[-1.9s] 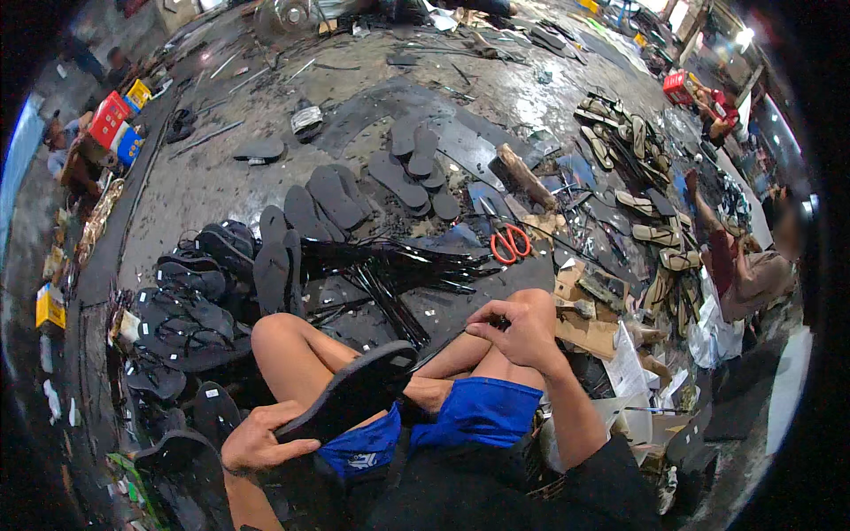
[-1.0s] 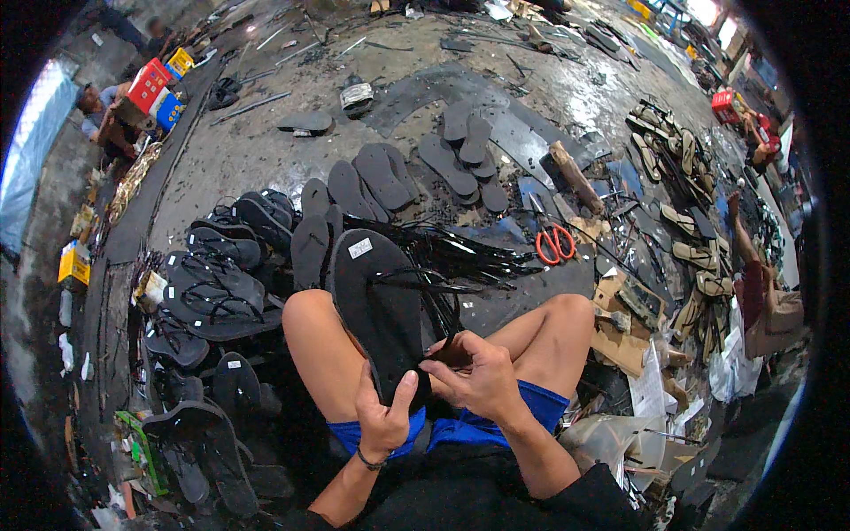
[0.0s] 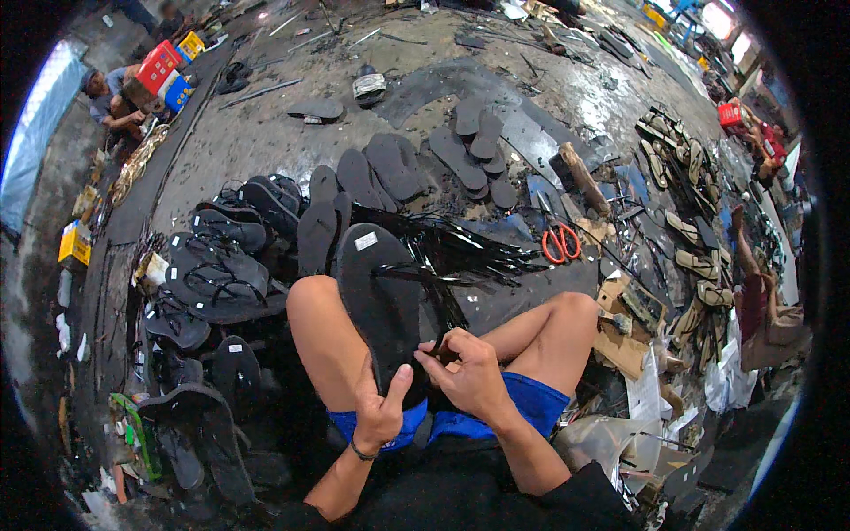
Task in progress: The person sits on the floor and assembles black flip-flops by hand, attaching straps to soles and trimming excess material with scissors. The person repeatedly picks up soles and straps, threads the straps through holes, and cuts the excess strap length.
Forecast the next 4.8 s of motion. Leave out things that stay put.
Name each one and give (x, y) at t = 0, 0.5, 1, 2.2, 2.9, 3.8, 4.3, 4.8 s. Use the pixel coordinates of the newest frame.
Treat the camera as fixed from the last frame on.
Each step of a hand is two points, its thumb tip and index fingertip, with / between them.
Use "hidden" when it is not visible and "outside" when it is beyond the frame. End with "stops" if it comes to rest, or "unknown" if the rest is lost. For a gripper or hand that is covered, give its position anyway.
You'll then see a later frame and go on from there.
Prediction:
black flip-flop with strap: (381, 312) (391, 307) (390, 308) (396, 372) (408, 380) (462, 359) (416, 314) (251, 266)
left hand: (407, 366)/(399, 343) (409, 362)/(403, 339) (412, 363)/(404, 342) (406, 388)/(398, 372) (420, 398)/(415, 367) (427, 398)/(444, 390) (436, 336)/(420, 307) (257, 290)/(215, 276)
right hand: (422, 357)/(435, 353) (422, 350)/(434, 346) (425, 356)/(436, 349) (429, 380)/(432, 368) (437, 389)/(443, 380) (468, 309)/(470, 296) (454, 348)/(449, 346) (418, 236)/(427, 227)

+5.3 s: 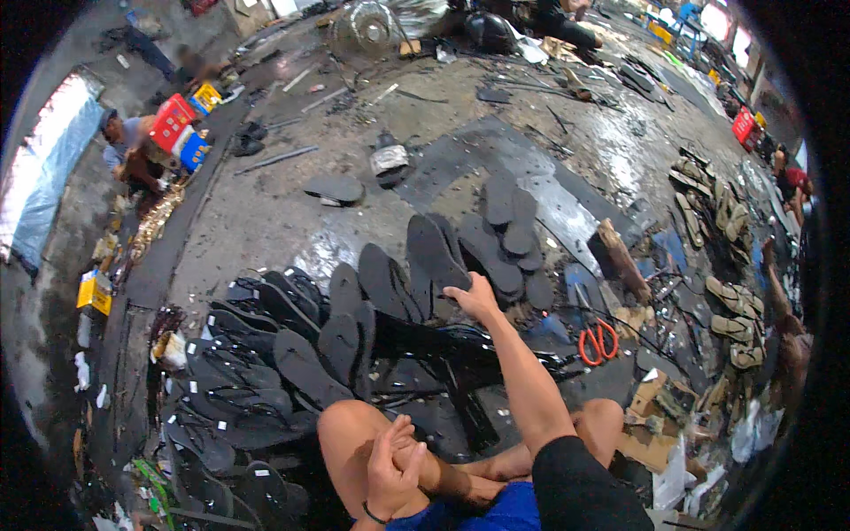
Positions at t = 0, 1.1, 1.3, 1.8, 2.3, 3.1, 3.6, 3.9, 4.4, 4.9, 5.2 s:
black sole with white sticker: (434, 259) hidden hidden (360, 530) (360, 530) (360, 530) (366, 528) outside (408, 529) (415, 522) (424, 521)
black sole with white sticker: (450, 243) (527, 336) stops
black flip-flop strap: hidden hidden (471, 371) (473, 424) (469, 468) (446, 472) (448, 488) (433, 515) (439, 500) (428, 499) (429, 489)
left hand: (419, 450)/(395, 421) (361, 491)/(322, 463) (379, 478)/(354, 457) (446, 414)/(440, 390) (430, 436)/(426, 421) (425, 460)/(422, 443) (359, 495)/(318, 475) (392, 512)/(371, 495) (407, 514)/(399, 506) (405, 510)/(401, 496) (409, 511)/(405, 493)
right hand: (450, 294)/(468, 274) (450, 382)/(457, 374) (473, 380)/(480, 371) (483, 456)/(483, 440) (482, 482)/(477, 467) (450, 491)/(452, 474) (450, 495)/(449, 482) (420, 518)/(426, 506) (416, 505)/(421, 484) (418, 504)/(409, 484) (427, 498)/(426, 486)

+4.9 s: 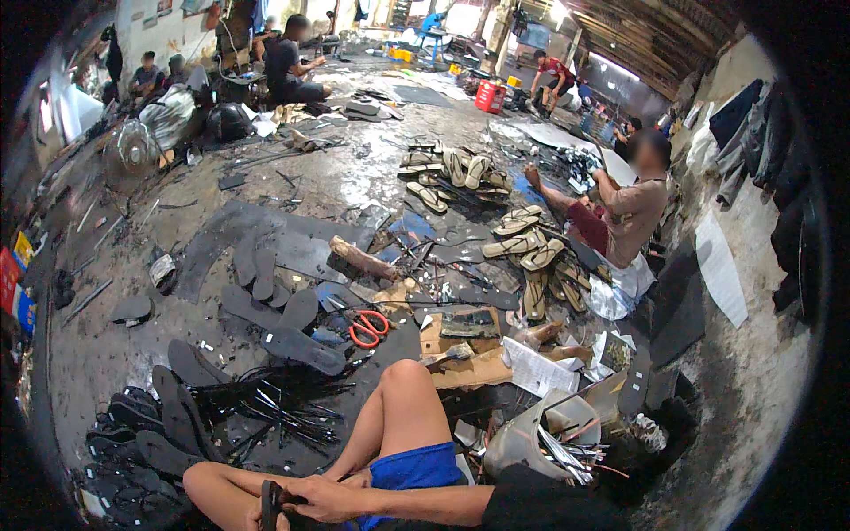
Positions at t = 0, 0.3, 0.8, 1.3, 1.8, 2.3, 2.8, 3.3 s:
black sole with white sticker: (270, 506) (273, 501) (299, 480) (234, 459) (235, 452) (257, 457) (266, 474) (271, 508)
black flip-flop strap: (294, 499) (295, 495) (312, 445) (271, 441) (279, 430) (279, 440) (301, 433) (333, 474)
left hand: (282, 515)/(271, 505) (283, 513)/(271, 501) (331, 510)/(296, 499) (277, 489)/(248, 466) (291, 487)/(260, 470) (286, 500)/(249, 486) (293, 510)/(262, 483) (249, 518)/(234, 510)
right hand: (290, 507)/(269, 493) (298, 502)/(291, 494) (311, 469)/(300, 454) (316, 478)/(313, 470) (297, 475)/(299, 464) (296, 479)/(293, 467) (304, 459)/(295, 442) (321, 461)/(314, 451)

